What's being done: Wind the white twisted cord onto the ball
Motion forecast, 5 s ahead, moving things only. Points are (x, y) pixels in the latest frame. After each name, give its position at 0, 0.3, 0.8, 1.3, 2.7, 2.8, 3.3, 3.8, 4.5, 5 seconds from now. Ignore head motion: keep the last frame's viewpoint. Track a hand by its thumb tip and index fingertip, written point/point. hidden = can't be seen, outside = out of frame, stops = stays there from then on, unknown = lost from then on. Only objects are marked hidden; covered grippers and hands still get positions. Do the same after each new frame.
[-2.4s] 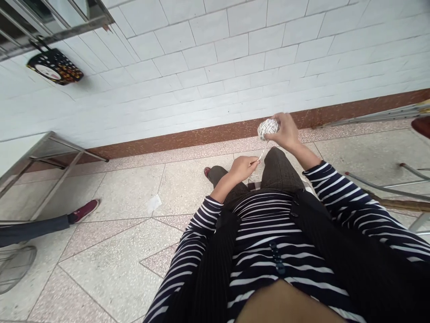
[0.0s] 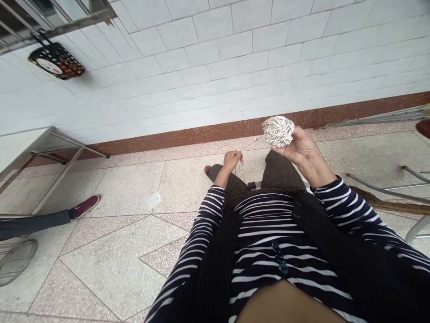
ball of white twisted cord: (278, 131) (266, 144) (272, 135) (282, 129) (273, 130) (278, 128) (267, 135) (287, 118) (263, 133) (273, 128)
left hand: (240, 155)/(242, 161) (236, 160)/(238, 166) (262, 150)/(262, 156) (255, 148)/(256, 156) (256, 154)/(256, 163) (257, 159)/(255, 169) (262, 148)/(262, 150) (247, 165)/(248, 171) (263, 142)/(263, 149) (255, 161)/(256, 167)
right hand: (281, 130)/(275, 125) (270, 147)/(268, 143) (276, 135)/(273, 131) (284, 131)/(282, 124) (279, 127)/(276, 123) (281, 125)/(278, 121) (271, 132)/(268, 128) (291, 116)/(285, 108) (265, 133)/(264, 129) (271, 130)/(277, 122)

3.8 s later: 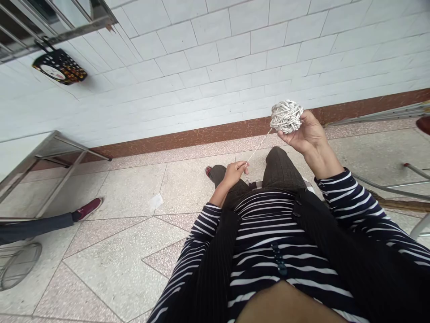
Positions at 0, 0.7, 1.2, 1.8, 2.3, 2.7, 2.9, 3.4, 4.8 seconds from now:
ball of white twisted cord: (287, 117) (263, 132) (273, 127) (264, 148) (259, 158) (267, 148) (275, 136) (267, 138) (281, 117)
left hand: (248, 164)/(249, 170) (263, 141)/(264, 147) (255, 160)/(257, 166) (253, 152)/(254, 156) (251, 149)/(253, 152) (255, 157)/(255, 163) (255, 157)/(255, 163) (261, 159)/(260, 162) (251, 158)/(249, 153)
right hand: (290, 114)/(284, 106) (264, 132)/(264, 128) (271, 128)/(277, 121) (263, 155)/(263, 141) (264, 162)/(260, 152) (271, 150)/(265, 142) (278, 136)/(271, 130) (270, 140)/(266, 131) (282, 117)/(282, 110)

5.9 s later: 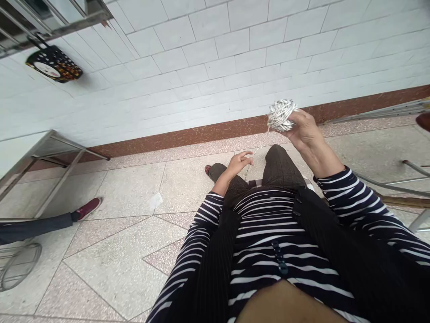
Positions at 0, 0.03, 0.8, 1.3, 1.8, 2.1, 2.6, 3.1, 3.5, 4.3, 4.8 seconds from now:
ball of white twisted cord: (283, 116) (279, 116) (276, 115) (265, 145) (260, 161) (267, 150) (270, 140) (270, 133) (275, 123) (277, 117) (284, 108)
left hand: (253, 158)/(254, 156) (255, 159)/(255, 154) (253, 155)/(252, 164) (249, 150)/(245, 162) (255, 150)/(255, 156) (257, 154)/(258, 157) (257, 152)/(258, 155) (259, 160)/(259, 163) (250, 160)/(250, 167) (252, 160)/(252, 169) (244, 160)/(244, 159)
right hand: (282, 114)/(281, 108) (279, 116)/(278, 110) (277, 114)/(277, 106) (263, 151)/(264, 138) (263, 161)/(261, 154) (268, 149)/(266, 143) (272, 139)/(268, 131) (271, 128)/(272, 128) (274, 122)/(274, 119) (273, 117)/(279, 109) (281, 107)/(285, 95)

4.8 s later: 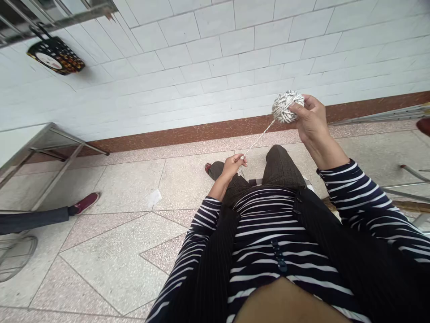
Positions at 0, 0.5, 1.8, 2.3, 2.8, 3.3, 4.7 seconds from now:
ball of white twisted cord: (288, 107) (292, 95) (340, 41) outside (261, 71) (277, 114) (286, 145)
left hand: (245, 159)/(245, 157) (252, 157)/(252, 155) (237, 159)/(237, 166) (229, 150)/(231, 152) (256, 131)/(263, 139) (248, 161)/(248, 166) (245, 152)/(245, 160)
right hand: (285, 105)/(290, 94) (292, 94)/(302, 79) (339, 39)/(354, 37) outside (255, 72)/(268, 51) (272, 124)/(275, 108) (290, 145)/(280, 130)

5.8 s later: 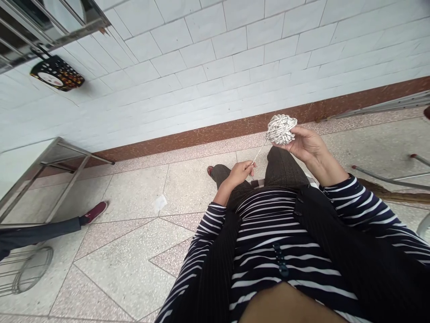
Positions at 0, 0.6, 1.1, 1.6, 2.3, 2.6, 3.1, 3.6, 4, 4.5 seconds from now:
ball of white twisted cord: (282, 129) (261, 156) (263, 164) (279, 106) (270, 153) (265, 149) (271, 140) (284, 119) (295, 109) (255, 126)
left hand: (256, 166)/(256, 169) (258, 160)/(256, 166) (254, 153)/(256, 156) (256, 155)/(255, 162) (255, 144)/(258, 146) (256, 154)/(261, 155) (255, 156)/(256, 163) (259, 160)/(260, 160) (246, 159)/(248, 163) (264, 138)/(265, 140)
right hand: (284, 129)/(279, 119) (260, 165)/(255, 153) (268, 166)/(264, 156) (272, 114)/(286, 100) (272, 154)/(269, 146) (266, 151)/(264, 142) (270, 139)/(269, 131) (278, 126)/(291, 111) (298, 106)/(299, 103) (250, 134)/(263, 108)

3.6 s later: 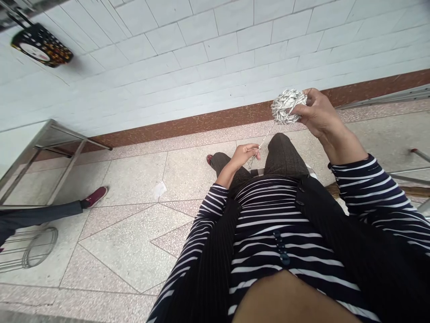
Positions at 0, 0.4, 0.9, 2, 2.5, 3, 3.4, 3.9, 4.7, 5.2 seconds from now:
ball of white twisted cord: (289, 106) (302, 95) (259, 113) outside (355, 2) (331, 23) (292, 73) (281, 112) (279, 131) (269, 141)
left hand: (260, 149)/(261, 150) (247, 148)/(249, 152) (267, 126)/(267, 128) (244, 125)/(244, 132) (232, 143)/(235, 147) (244, 142)/(247, 140) (273, 133)/(274, 135) (273, 141)/(273, 148) (258, 145)/(258, 151) (262, 152)/(261, 158)
right hand: (283, 113)/(297, 98) (306, 91)/(307, 88) (253, 120)/(270, 91) unknown

